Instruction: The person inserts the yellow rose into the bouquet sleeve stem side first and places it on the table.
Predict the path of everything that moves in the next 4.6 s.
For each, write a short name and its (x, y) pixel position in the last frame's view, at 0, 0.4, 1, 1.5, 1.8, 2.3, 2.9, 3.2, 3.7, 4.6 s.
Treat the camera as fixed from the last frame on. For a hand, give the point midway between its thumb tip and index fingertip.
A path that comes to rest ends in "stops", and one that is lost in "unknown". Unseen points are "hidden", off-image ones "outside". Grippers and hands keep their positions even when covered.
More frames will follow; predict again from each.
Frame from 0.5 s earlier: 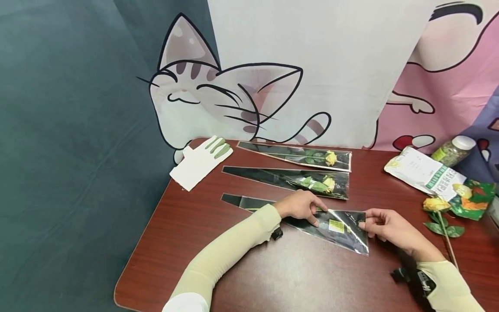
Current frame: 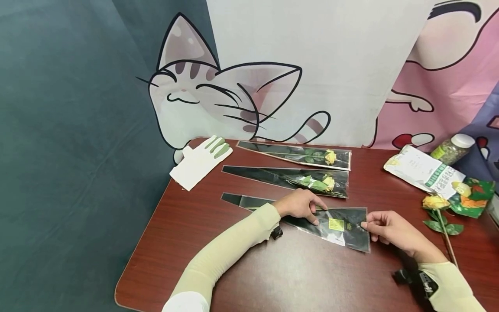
black and clear bouquet sleeve: (306, 224) (304, 224) (299, 223) (286, 204) (287, 202) (281, 207) (282, 208) (287, 203) (284, 206) (284, 206)
left hand: (325, 218) (325, 217) (341, 218) (347, 210) (344, 208) (347, 210) (352, 213) (347, 213) (342, 212) (346, 214)
right hand: (365, 231) (362, 225) (357, 218) (351, 216) (347, 216) (349, 214) (349, 216) (347, 215) (350, 215) (373, 210)

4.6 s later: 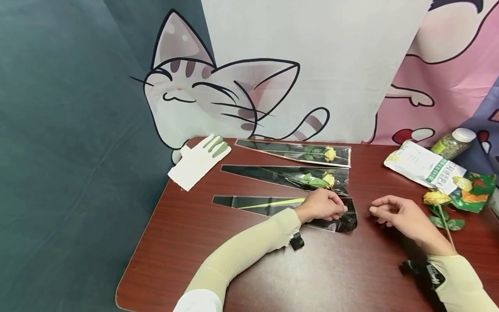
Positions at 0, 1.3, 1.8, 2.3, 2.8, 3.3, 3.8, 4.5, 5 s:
yellow rose with stem: (444, 221) (444, 221) (445, 220) (445, 219) (428, 198) (409, 189) (413, 183) (402, 185) (398, 187)
right hand: (373, 207) (449, 224) unknown

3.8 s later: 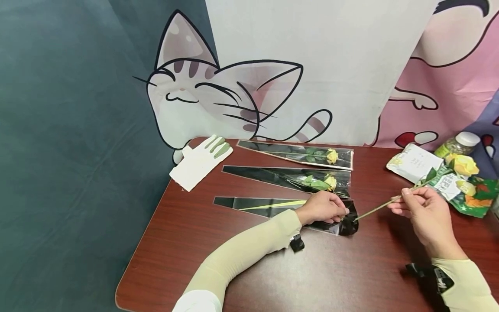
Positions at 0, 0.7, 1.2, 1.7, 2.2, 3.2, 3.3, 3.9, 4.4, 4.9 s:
yellow rose with stem: (417, 186) (405, 188) (401, 189) (393, 191) (388, 193) (385, 194) (385, 195) (377, 198) stops
left hand: (348, 214) (351, 214) (352, 211) (355, 207) stops
right hand: (405, 194) (390, 197) (384, 197) (375, 202) (370, 202) (377, 200) (375, 201) (369, 204) (380, 201) (388, 201)

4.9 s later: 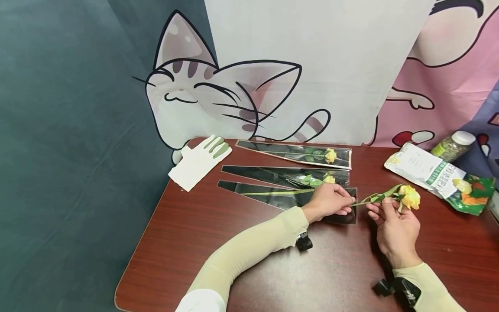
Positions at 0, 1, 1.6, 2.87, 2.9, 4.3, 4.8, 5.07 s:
yellow rose with stem: (376, 198) (366, 200) (364, 200) (362, 198) (362, 198) (359, 203) stops
right hand: (386, 199) (370, 203) (370, 201) (367, 201) (366, 201) (380, 206) (370, 205) (365, 205)

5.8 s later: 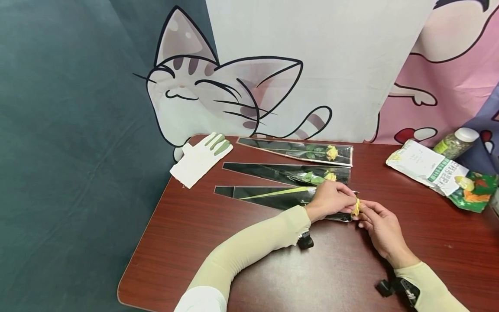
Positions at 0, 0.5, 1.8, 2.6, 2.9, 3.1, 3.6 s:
black and clear bouquet sleeve: (288, 198) (289, 197) (287, 201) (280, 196) (275, 199) (302, 216) hidden
yellow rose with stem: (356, 207) hidden (331, 218) (324, 211) (314, 213) (313, 213) hidden
left hand: (357, 202) (358, 202) (358, 204) (346, 194) (345, 202) (344, 201) unknown
right hand: (359, 206) (352, 207) (354, 212) (350, 213) stops

